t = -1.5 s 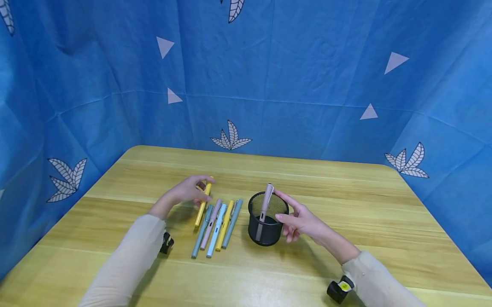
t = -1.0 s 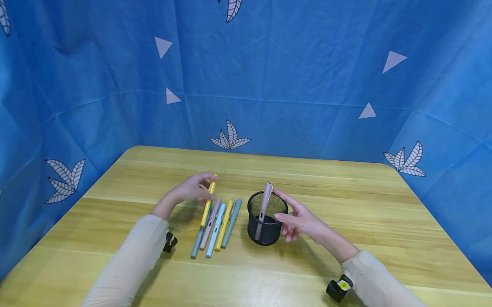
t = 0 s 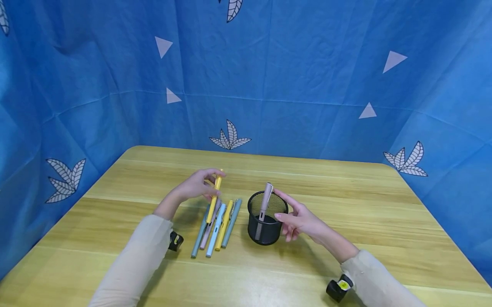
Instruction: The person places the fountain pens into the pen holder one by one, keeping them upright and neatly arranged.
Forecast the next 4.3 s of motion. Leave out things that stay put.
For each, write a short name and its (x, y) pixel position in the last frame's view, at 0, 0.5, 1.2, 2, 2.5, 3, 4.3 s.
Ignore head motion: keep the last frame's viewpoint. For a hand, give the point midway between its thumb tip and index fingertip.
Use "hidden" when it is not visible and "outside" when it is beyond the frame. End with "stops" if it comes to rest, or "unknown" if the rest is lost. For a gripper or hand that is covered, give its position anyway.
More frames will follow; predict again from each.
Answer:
yellow fountain pen: (214, 197) (218, 195) (222, 193) (231, 191) (233, 188) (237, 185) (249, 176)
left hand: (226, 184) (229, 181) (233, 180) (242, 178) (245, 175) (247, 171) (257, 161)

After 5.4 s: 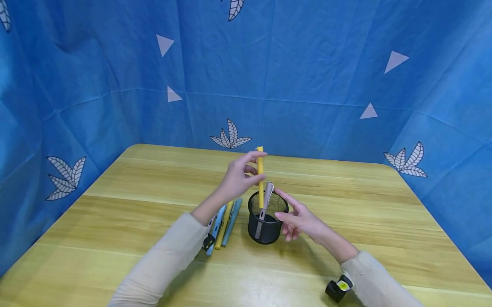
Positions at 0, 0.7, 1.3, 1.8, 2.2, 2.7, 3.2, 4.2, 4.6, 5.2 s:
yellow fountain pen: (261, 177) (264, 186) (265, 191) (266, 197) (266, 202) (268, 206) (270, 208) (269, 212) stops
left hand: (268, 165) (272, 175) (274, 180) (276, 187) (276, 192) (275, 192) (276, 187) (271, 186) (268, 186) (261, 186)

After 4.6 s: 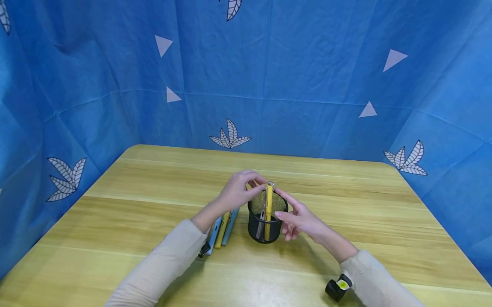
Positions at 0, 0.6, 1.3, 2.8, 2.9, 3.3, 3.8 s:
left hand: (267, 185) (260, 185) (251, 187) (238, 186) (237, 186) (233, 186) (228, 186)

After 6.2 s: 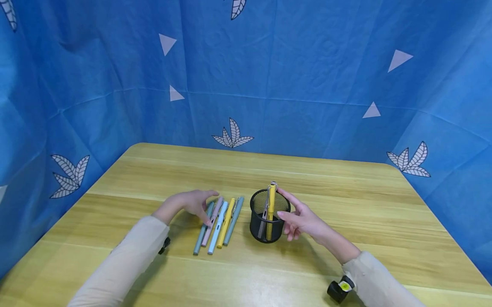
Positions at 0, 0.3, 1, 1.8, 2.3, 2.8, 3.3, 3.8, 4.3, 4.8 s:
gray-green fountain pen: (203, 229) (203, 229) (203, 229) (204, 228) (200, 228) (198, 226) (196, 228) (195, 229) (198, 232) (190, 228)
left hand: (218, 208) (219, 209) (220, 208) (222, 206) (219, 207) (216, 209) (214, 210) (214, 209) (214, 209) (206, 213)

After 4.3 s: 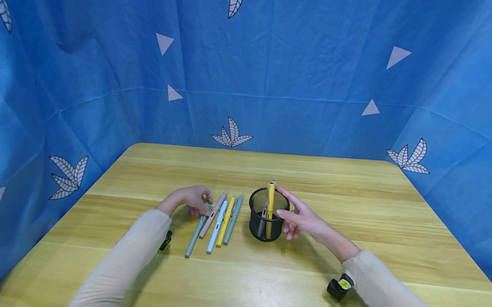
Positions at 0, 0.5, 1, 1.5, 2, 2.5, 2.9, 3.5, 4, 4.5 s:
gray-green fountain pen: (198, 231) (189, 228) (190, 224) (199, 218) (208, 210) (214, 208) (216, 204) (225, 200) (235, 192) (246, 188)
left hand: (213, 209) (205, 212) (205, 210) (218, 197) (226, 189) (231, 186) (233, 185) (240, 181) (246, 173) (255, 168)

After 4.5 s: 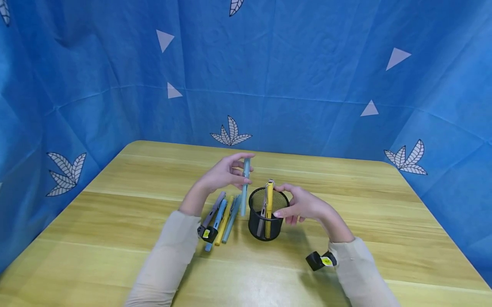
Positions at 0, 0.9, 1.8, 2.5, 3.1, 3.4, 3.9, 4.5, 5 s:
gray-green fountain pen: (245, 187) (251, 178) (259, 195) (263, 207) (262, 203) (262, 204) (261, 208) stops
left hand: (255, 167) (257, 156) (263, 173) (264, 182) (263, 175) (263, 175) (263, 180) (259, 181) (257, 181)

